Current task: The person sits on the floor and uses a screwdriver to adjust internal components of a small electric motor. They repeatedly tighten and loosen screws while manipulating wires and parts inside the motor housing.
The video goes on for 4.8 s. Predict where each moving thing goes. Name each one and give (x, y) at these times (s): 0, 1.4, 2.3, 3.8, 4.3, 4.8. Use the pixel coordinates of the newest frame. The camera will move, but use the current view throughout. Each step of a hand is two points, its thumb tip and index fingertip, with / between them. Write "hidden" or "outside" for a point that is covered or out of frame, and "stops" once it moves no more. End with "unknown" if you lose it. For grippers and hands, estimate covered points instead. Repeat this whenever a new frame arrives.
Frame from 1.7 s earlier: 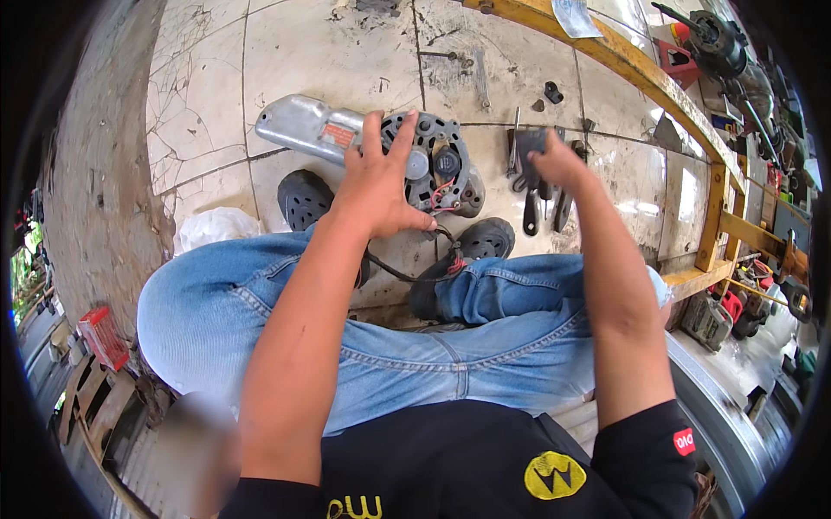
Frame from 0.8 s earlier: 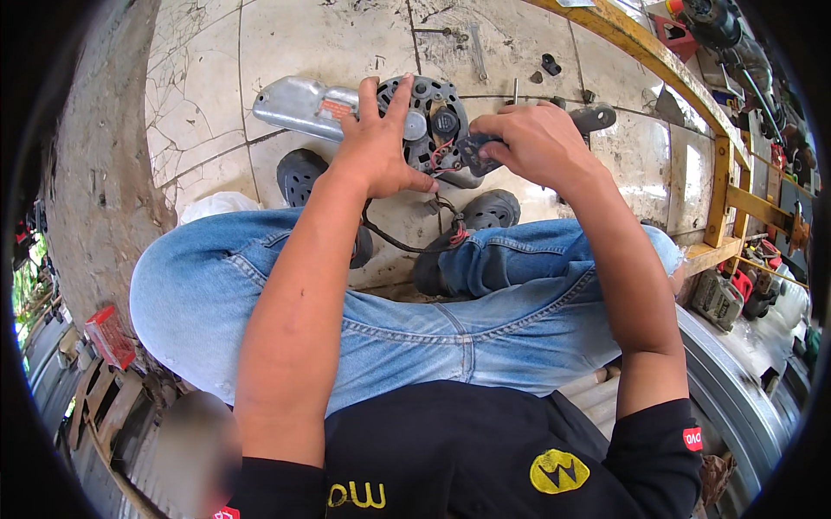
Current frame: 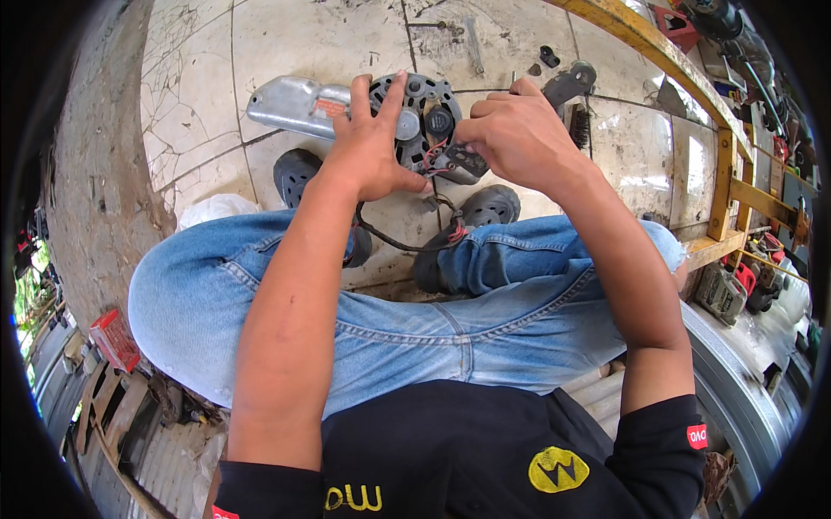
dark metal scraper with black handle: (509, 132) (490, 129) (487, 127) stops
left hand: (417, 186)/(399, 75) (426, 183)/(386, 74) (435, 186)/(387, 76) (433, 191)/(389, 79) unknown
right hand: (480, 144)/(469, 142) (474, 142)/(486, 119) (471, 138)/(485, 120) (472, 148)/(482, 127) (469, 148)/(479, 126) (469, 143)/(477, 121)

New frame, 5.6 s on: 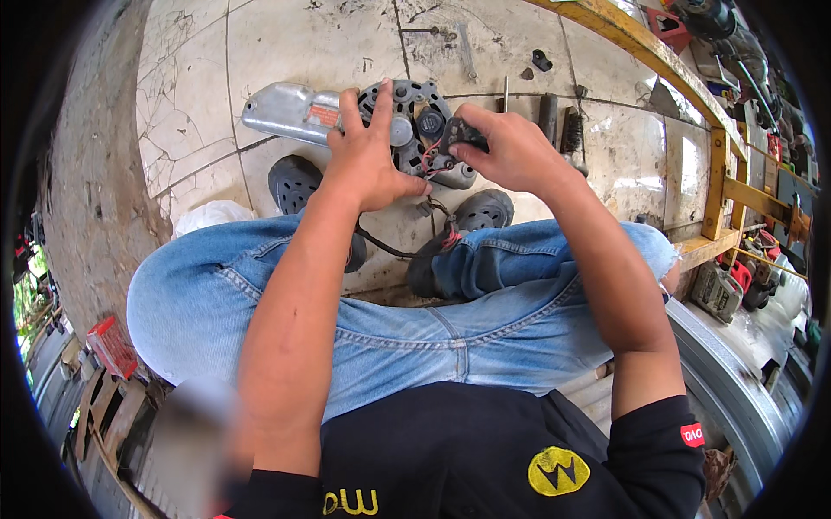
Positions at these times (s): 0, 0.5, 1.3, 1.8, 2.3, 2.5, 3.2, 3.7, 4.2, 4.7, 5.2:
dark metal scraper with black handle: (473, 138) (469, 141) (461, 147) (469, 141) (470, 140) (469, 140) (470, 139) (467, 142) (490, 126) (481, 130) (478, 124)
right hand: (457, 152)/(460, 130) (458, 152)/(464, 132) (457, 159)/(459, 138) (461, 155)/(467, 135) (462, 155)/(468, 135) (461, 154)/(468, 136) (462, 154)/(468, 135) (458, 157)/(464, 136) (471, 139)/(483, 124) (459, 139)/(477, 127) (460, 137)/(479, 127)

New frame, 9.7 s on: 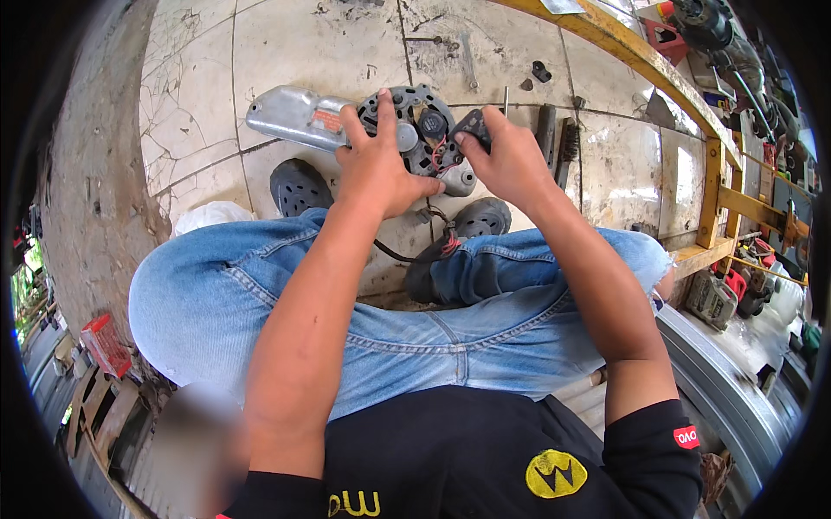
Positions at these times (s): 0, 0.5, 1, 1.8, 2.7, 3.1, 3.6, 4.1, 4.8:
dark metal scraper with black handle: (475, 130) (471, 133) (472, 135) (476, 128) (480, 125) (480, 137) (498, 120) (488, 124) (485, 110)
right hand: (462, 140)/(484, 135) (461, 143)/(481, 138) (461, 141)/(482, 136) (461, 140)/(482, 134) (461, 141)/(480, 133) (458, 144)/(480, 135) (465, 130)/(480, 126) (459, 133)/(475, 127) (461, 125)/(474, 115)

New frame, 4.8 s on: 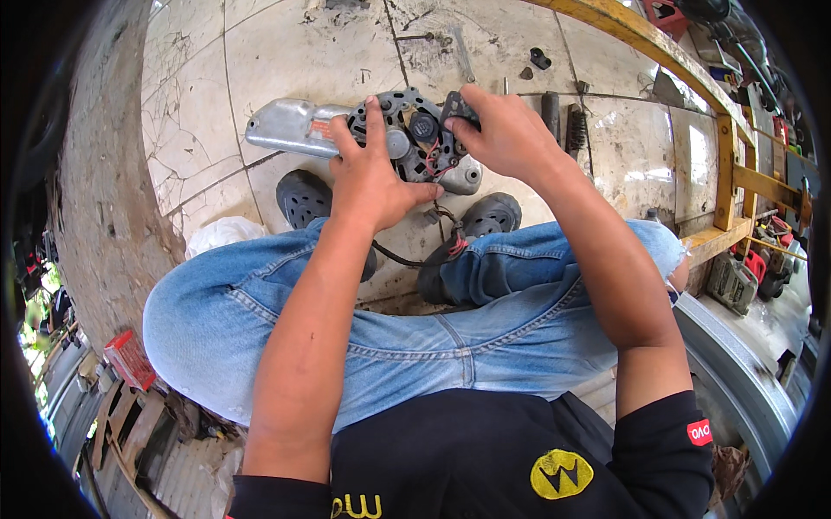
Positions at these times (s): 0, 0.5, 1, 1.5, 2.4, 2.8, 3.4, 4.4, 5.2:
dark metal scraper with black handle: (462, 113) (458, 122) (460, 125) (463, 134) (530, 177) (532, 186) stops
small brush with slim grey handle: (505, 98) (505, 98) (505, 98) (505, 98) (505, 98) (505, 95) (356, 67) (529, 97) (598, 138)
left hand: (433, 195)/(363, 102) (434, 194)/(365, 102) (435, 192)/(365, 102) (437, 193)/(366, 102) (429, 197)/(360, 102) (425, 211)/(358, 107) (432, 205)/(379, 100) (429, 201)/(373, 98) (419, 205)/(361, 100)
right hand: (455, 125)/(468, 112) (452, 130)/(471, 120) (452, 134)/(472, 126) (458, 141)/(475, 130) (525, 142)/(527, 142) (495, 123)/(503, 123) (522, 115)/(508, 118) (496, 114)/(484, 110) (487, 128)/(469, 122)

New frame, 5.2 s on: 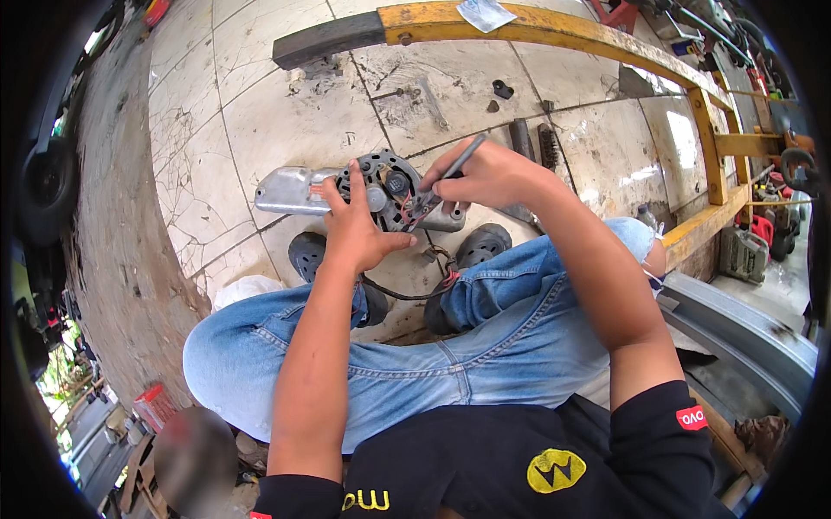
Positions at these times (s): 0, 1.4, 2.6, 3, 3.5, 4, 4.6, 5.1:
small brush with slim grey handle: (448, 174) (450, 174) (462, 150) (449, 160) (465, 143) (470, 133) (460, 138) (461, 150)
right hand: (448, 170)/(435, 167) (452, 179)/(439, 176) (447, 166)/(434, 165) (441, 168)/(429, 166) (450, 160)/(434, 160) (454, 150)/(443, 151) (440, 148)/(427, 148) (442, 168)/(428, 162)

